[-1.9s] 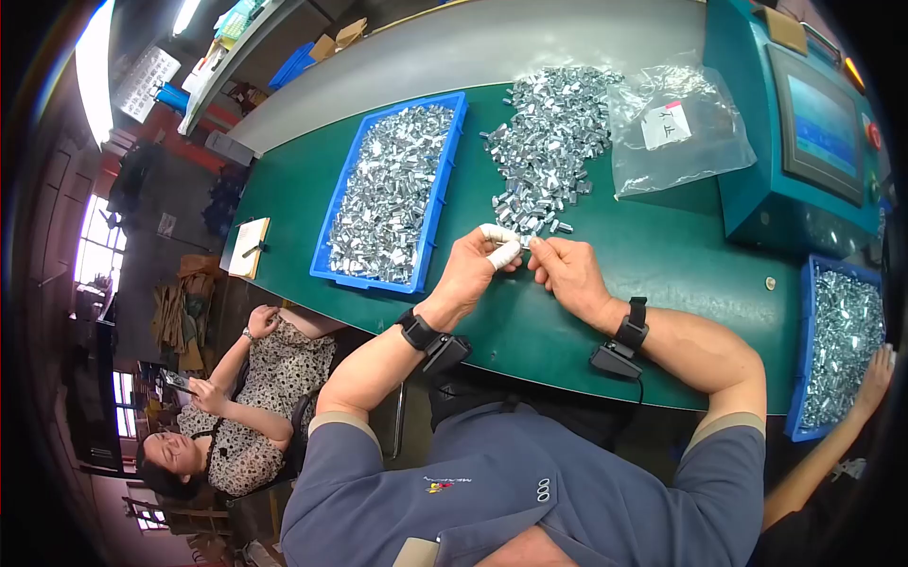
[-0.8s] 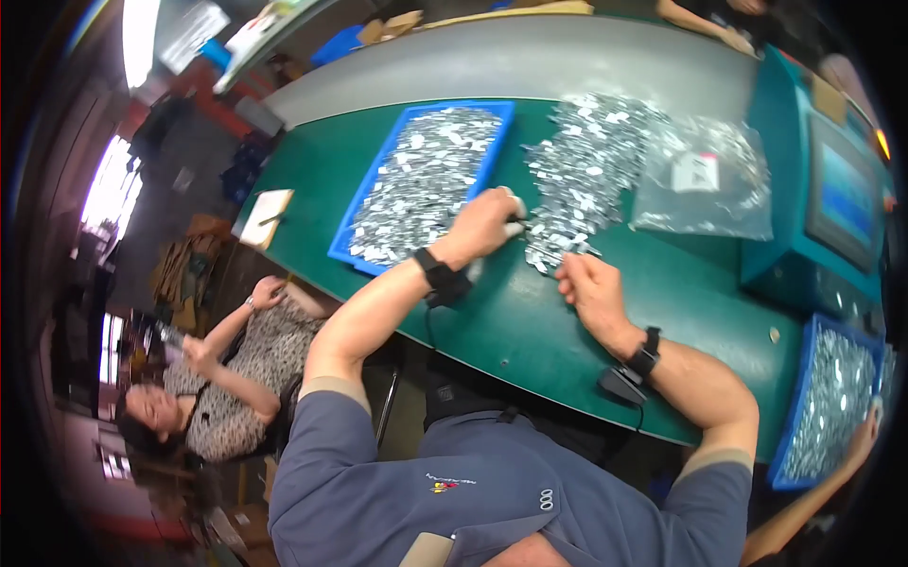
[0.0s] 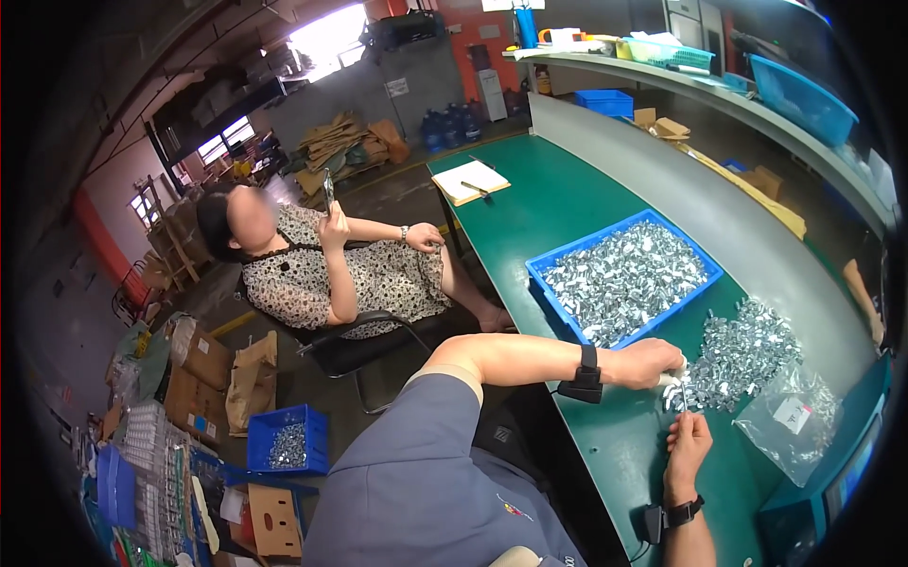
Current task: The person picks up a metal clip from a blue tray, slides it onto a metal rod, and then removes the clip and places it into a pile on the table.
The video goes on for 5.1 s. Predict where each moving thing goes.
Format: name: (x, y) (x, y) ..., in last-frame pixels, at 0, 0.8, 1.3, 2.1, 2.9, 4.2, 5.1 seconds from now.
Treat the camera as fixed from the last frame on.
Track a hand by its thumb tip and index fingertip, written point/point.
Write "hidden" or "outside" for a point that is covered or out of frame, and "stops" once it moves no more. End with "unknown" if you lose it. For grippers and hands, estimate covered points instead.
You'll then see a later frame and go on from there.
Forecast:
thin metal rod: (685, 404) (662, 411) (657, 416) (656, 421) (658, 405) (653, 402) (651, 401)
left hand: (671, 386)/(673, 377) (648, 409)/(648, 404) (646, 418)/(645, 415) (645, 422)/(645, 417) (643, 397)/(648, 388) (713, 322)/(723, 317) (709, 298)/(726, 290)
right hand: (689, 412)/(678, 421) (679, 411)/(665, 429) (669, 414)/(660, 425) (670, 418)/(663, 433) (675, 413)/(667, 420) (666, 413)/(662, 418) (665, 412)/(661, 417)

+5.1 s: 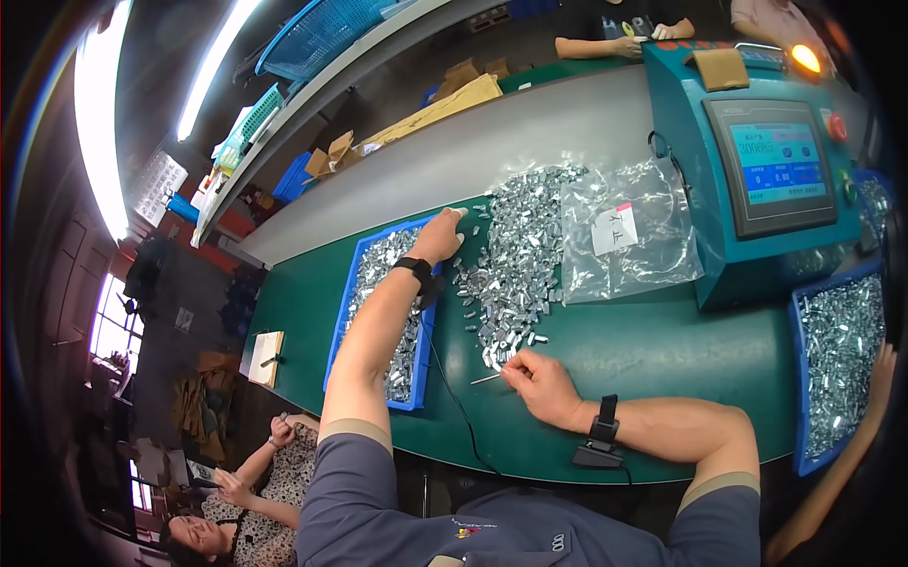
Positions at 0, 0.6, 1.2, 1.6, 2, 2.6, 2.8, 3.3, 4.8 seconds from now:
thin metal rod: (485, 378) (484, 382) (491, 378) (494, 370) (512, 380) (504, 378) (505, 380) (502, 369) (495, 370)
small silver metal clip: hidden hidden (466, 306) (477, 375) (503, 382) (499, 378) (499, 380) (471, 376) (481, 368)
left hand: (459, 237)/(465, 213) (484, 230)/(483, 220) (463, 308)/(464, 300) (473, 382)/(475, 370) (496, 386)/(501, 375) (497, 384)/(502, 372) (494, 385)/(499, 373) (461, 376)/(463, 364) (493, 384)/(490, 368)
right hand: (505, 371)/(511, 373) (503, 375)/(509, 376) (511, 372)/(515, 375) (512, 362)/(516, 367) (517, 371)/(527, 385) (511, 376)/(517, 380) (514, 375)/(518, 380) (519, 357)/(524, 377) (508, 358)/(514, 376)

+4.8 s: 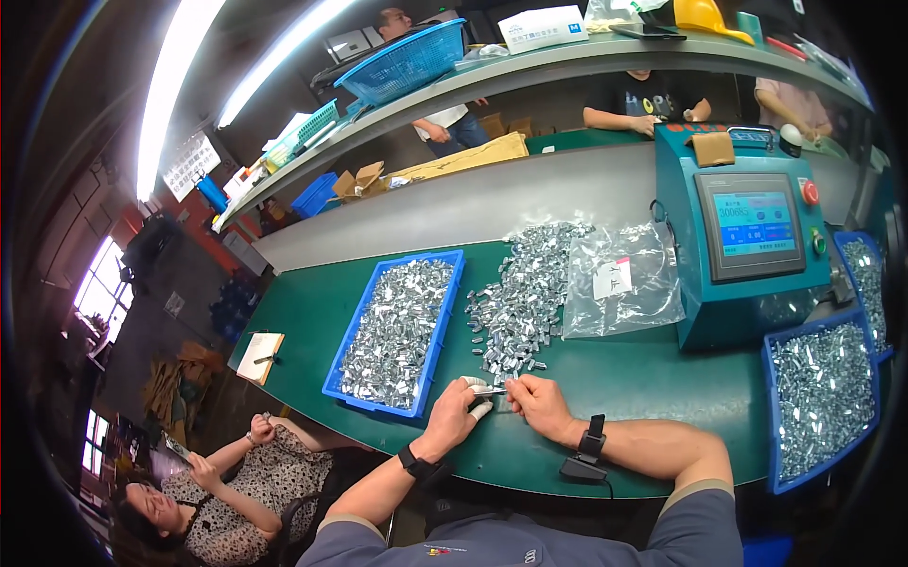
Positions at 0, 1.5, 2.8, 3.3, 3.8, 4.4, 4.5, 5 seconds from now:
thin metal rod: (495, 391) (496, 395) (494, 404) (481, 431) (491, 393) (494, 400) (497, 401) (491, 390)
small silver metal clip: hidden hidden hidden hidden (471, 395) (485, 402) (491, 403) (429, 370)
left hand: (490, 406)/(489, 391) (466, 394)/(471, 390) (480, 405)/(480, 399) (435, 381)/(433, 363) (471, 402)/(470, 392) (484, 408)/(483, 398) (488, 410)/(487, 400) (427, 373)/(426, 365)
right hand: (509, 381)/(511, 400) (509, 392)/(515, 402) (506, 395)/(512, 409) (496, 414)/(507, 428) (510, 386)/(516, 399) (507, 391)/(513, 407) (504, 394)/(513, 410) (511, 381)/(513, 399)

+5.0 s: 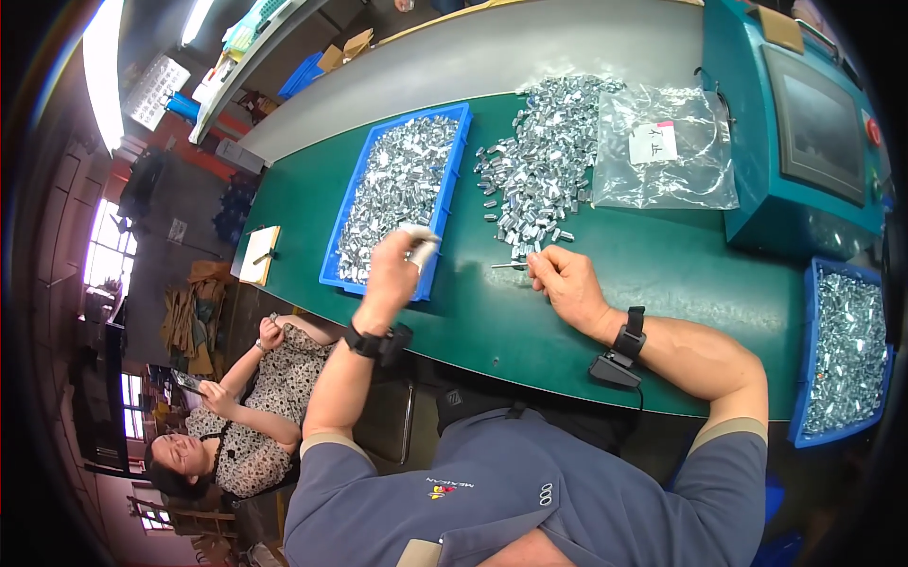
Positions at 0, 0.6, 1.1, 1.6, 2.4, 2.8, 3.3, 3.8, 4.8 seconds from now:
left hand: (432, 247)/(429, 237) (469, 163)/(478, 155) (479, 214)/(478, 205) (483, 216)/(476, 208) (495, 280)/(517, 246) (507, 282)/(517, 246) (510, 291)/(510, 279) (513, 288)/(511, 274) (442, 235)/(441, 213)

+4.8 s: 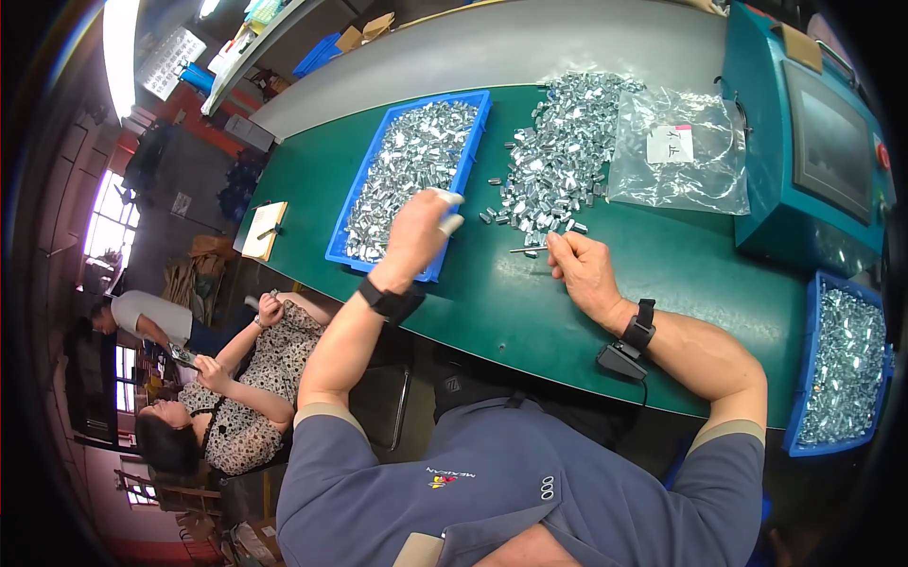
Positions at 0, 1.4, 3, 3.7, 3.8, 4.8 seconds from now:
small silver metal clip: hidden hidden (501, 210) (526, 243) (529, 243) hidden
left hand: (454, 220)/(455, 197) (510, 256)/(510, 245) (495, 214)/(494, 204) (518, 251)/(521, 242) (521, 251)/(523, 243) (486, 228)/(489, 214)

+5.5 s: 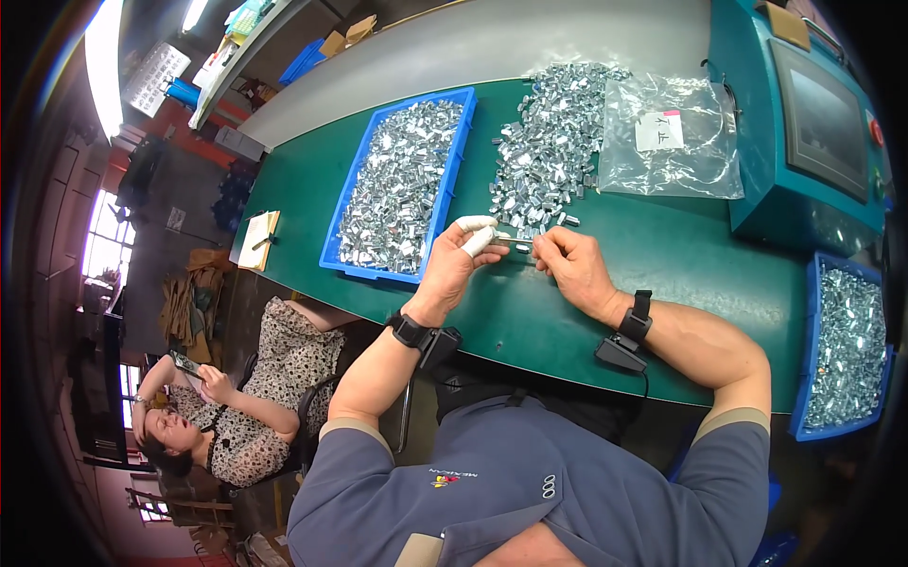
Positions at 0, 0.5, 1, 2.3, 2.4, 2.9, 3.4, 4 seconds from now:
small silver metal clip: hidden hidden hidden hidden (491, 172) (494, 232) (507, 243) (513, 252)
left hand: (489, 232)/(493, 223) (498, 245)/(498, 238) (493, 240)/(492, 234) (484, 170)/(497, 151) (484, 182)/(499, 161) (486, 232)/(486, 225) (499, 243)/(499, 235) (505, 251)/(509, 244)
right hand: (538, 238)/(538, 257) (535, 241)/(534, 259) (534, 240)/(531, 264) (533, 237)/(532, 262) (534, 239)/(532, 261) (539, 237)/(536, 253) (537, 237)/(535, 254) (525, 254)/(531, 270)

